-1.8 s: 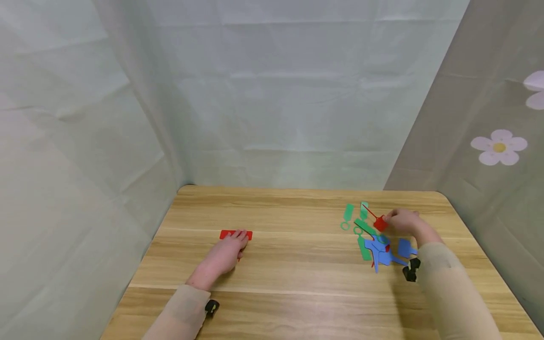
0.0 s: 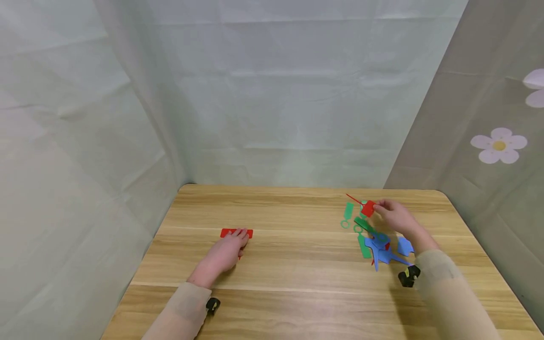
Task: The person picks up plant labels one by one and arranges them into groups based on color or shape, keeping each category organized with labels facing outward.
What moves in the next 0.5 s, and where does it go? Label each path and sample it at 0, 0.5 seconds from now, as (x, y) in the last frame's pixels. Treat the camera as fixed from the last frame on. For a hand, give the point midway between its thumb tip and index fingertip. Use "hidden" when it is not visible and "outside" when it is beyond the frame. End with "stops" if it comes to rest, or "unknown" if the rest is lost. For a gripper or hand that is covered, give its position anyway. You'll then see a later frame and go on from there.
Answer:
red T-shaped plant label: (367, 208) (344, 207)
right hand: (364, 207) (336, 205)

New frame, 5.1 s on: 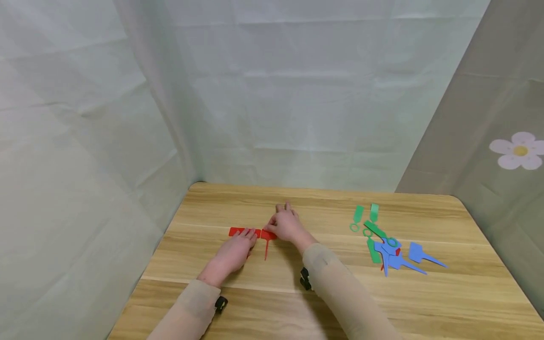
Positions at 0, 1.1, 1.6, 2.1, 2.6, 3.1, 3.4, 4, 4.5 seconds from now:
right hand: (257, 230) (257, 229) (257, 229) (257, 229) (257, 229) (257, 228) (258, 225) (261, 220) (275, 214)

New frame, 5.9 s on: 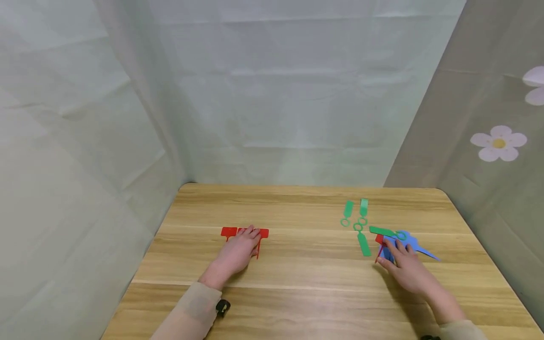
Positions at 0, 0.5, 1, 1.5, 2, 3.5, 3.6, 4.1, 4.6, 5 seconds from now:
green ring plant label: (385, 232) (396, 230) (392, 227) stops
blue T-shaped plant label: (413, 245) (426, 243) stops
blue T-shaped plant label: (390, 242) (404, 239) hidden hidden hidden hidden hidden hidden hidden hidden
blue T-shaped plant label: (405, 237) (417, 235) (418, 234) (418, 234) (418, 234) hidden hidden hidden hidden hidden
right hand: (374, 249) (388, 245) (384, 241) (380, 243) stops

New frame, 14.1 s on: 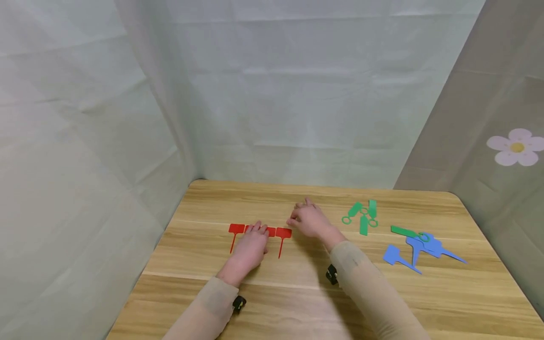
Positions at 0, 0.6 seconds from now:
left hand: (258, 242) (270, 243)

